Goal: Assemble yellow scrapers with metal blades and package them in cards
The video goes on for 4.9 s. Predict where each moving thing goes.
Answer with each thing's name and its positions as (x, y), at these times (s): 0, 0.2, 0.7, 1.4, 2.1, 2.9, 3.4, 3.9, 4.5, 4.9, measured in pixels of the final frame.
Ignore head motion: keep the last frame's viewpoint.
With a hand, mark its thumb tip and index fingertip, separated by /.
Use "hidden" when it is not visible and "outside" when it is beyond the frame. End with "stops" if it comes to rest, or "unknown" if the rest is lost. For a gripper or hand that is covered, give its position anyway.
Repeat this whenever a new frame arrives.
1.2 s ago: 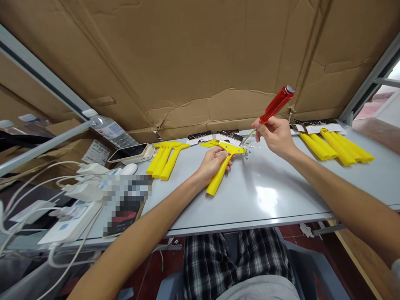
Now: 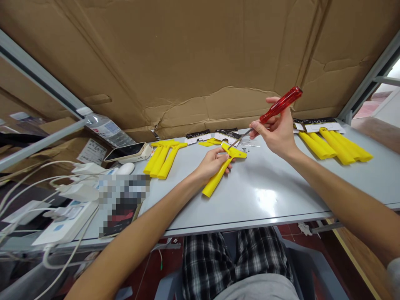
red-handled screwdriver: (264, 118) (261, 122) (234, 100) (242, 105) (247, 111) (250, 112) (250, 111) (251, 112) (248, 116) (249, 115)
right hand: (251, 121)/(263, 97) (247, 126)/(261, 97) (216, 97)/(229, 69) (240, 100)/(243, 86) (247, 106)/(245, 94) (254, 108)/(248, 97) (253, 107)/(251, 99) (250, 108)/(252, 101) (247, 118)/(246, 101) (247, 100)/(257, 100)

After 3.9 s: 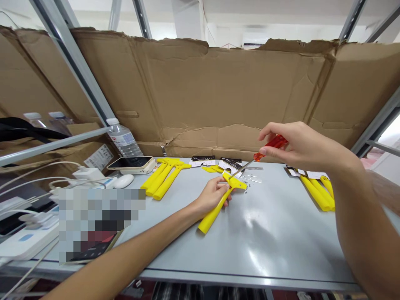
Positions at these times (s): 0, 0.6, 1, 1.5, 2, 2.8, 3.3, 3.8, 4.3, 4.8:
right hand: (260, 154)/(261, 146) (256, 162)/(256, 146) (258, 146)/(265, 145) (265, 152)/(265, 151) (277, 154)/(265, 153) (263, 161)/(261, 151) (263, 158)/(264, 149) (264, 166)/(266, 155) (260, 161)/(261, 149) (259, 162)/(261, 147)

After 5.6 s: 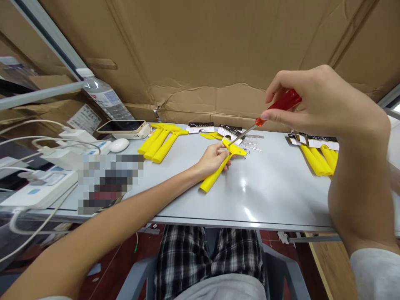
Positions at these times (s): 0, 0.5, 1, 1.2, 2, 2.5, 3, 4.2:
right hand: (263, 120)/(265, 108) (264, 127)/(266, 110) (264, 120)/(269, 111) (265, 127)/(266, 111) (264, 118)/(267, 110) (267, 122)/(265, 110) (264, 128)/(265, 109) (265, 124)/(268, 112)

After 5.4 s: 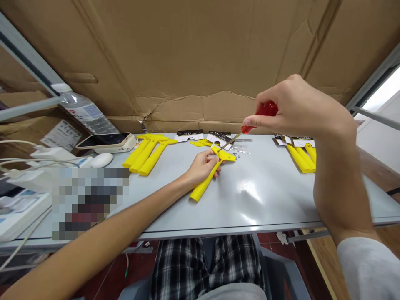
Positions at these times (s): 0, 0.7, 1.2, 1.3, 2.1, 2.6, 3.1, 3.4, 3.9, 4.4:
right hand: (245, 123)/(265, 125) (245, 131)/(258, 128) (254, 131)/(263, 122) (253, 131)/(260, 123) (257, 129)/(252, 126) (249, 132)/(253, 126) (247, 130)/(253, 128) (247, 121)/(266, 127) (248, 131)/(251, 125) (247, 130)/(249, 123)

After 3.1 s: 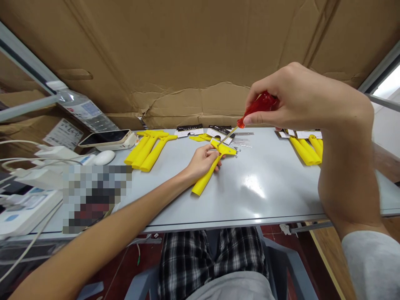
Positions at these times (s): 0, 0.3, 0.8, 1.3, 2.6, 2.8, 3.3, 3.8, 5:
right hand: (244, 121)/(252, 119) (245, 111)/(265, 118) (246, 122)/(249, 115) (245, 121)/(247, 114) (247, 118)/(249, 106) (246, 114)/(245, 103) (243, 118)/(231, 95) (245, 113)/(234, 99) (249, 117)/(256, 104)

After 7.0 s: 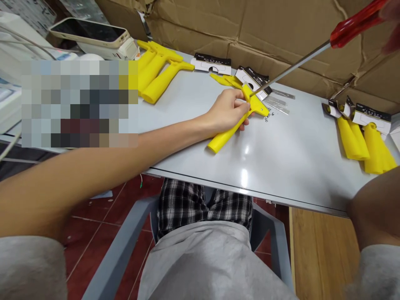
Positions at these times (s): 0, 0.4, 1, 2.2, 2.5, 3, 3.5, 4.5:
yellow scraper: (238, 122) (239, 123) (240, 108) (245, 102) (260, 109) (286, 105) (291, 103) (292, 103)
red-handled screwdriver: hidden hidden (373, 52) (302, 103) (308, 109) stops
left hand: (252, 107)/(252, 96) (255, 107)/(255, 99) (256, 88)/(256, 81) (254, 67)/(246, 74) (269, 80)/(255, 86) (240, 85)/(240, 76) (244, 82)/(240, 64) (243, 85)/(244, 83)

